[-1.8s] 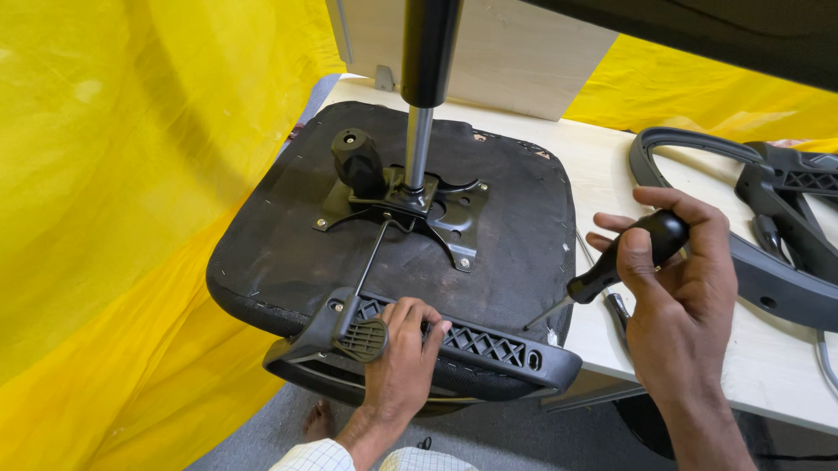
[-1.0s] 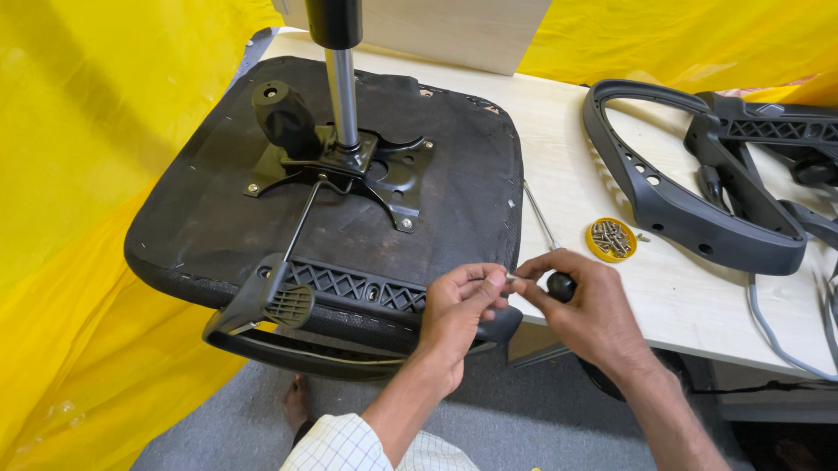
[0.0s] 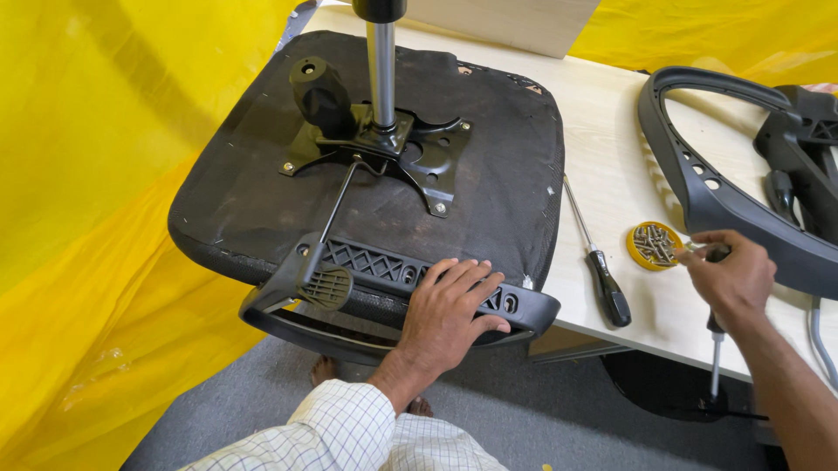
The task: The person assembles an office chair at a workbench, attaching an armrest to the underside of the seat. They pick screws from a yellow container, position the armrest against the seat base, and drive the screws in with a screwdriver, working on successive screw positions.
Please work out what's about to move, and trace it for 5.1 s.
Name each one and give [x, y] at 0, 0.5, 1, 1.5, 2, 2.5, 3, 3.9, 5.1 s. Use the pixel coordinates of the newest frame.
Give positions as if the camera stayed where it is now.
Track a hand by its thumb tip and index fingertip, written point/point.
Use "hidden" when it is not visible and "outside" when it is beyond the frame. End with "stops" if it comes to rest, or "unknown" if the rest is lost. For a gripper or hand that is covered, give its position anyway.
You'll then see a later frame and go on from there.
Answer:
black-handled screwdriver with yellow collar: [717, 318] [552, 198] [300, 206] [290, 213] [261, 202] [260, 195] [267, 187] [255, 195] [243, 202]
left hand: [510, 331]/[498, 279] [468, 340]/[467, 291] [292, 284]/[292, 248] [318, 263]/[315, 248] [316, 264]/[303, 248] stops
right hand: [677, 257]/[694, 244] [567, 140]/[600, 114] [278, 173]/[321, 150] [262, 191]/[300, 172] [256, 223]/[250, 150] [234, 204]/[247, 145] [240, 200]/[258, 139] [246, 201]/[254, 153] [243, 215]/[233, 165]

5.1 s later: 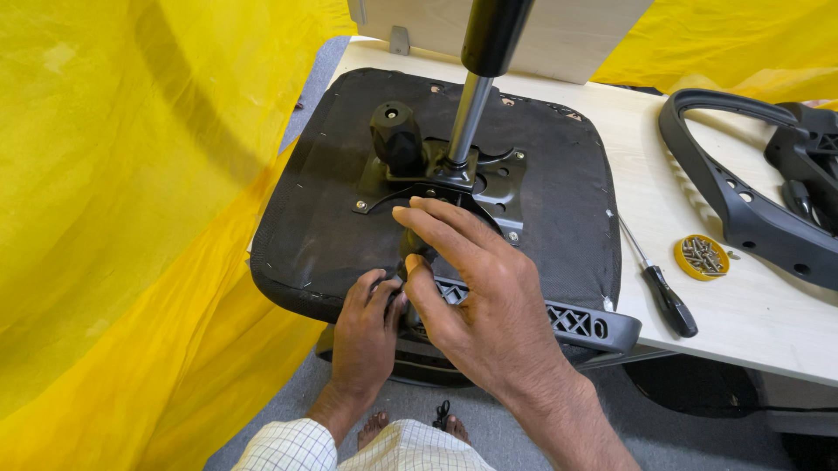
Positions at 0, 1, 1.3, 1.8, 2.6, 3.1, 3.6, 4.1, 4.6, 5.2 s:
right hand: [412, 264]/[404, 215] [402, 265]/[394, 213] [403, 258]/[406, 210] [420, 252]/[416, 199] [400, 273]/[383, 205] [389, 258]/[386, 210] [389, 265]/[385, 222] [413, 265]/[394, 220] [409, 266]/[411, 207] [408, 289]/[388, 240]

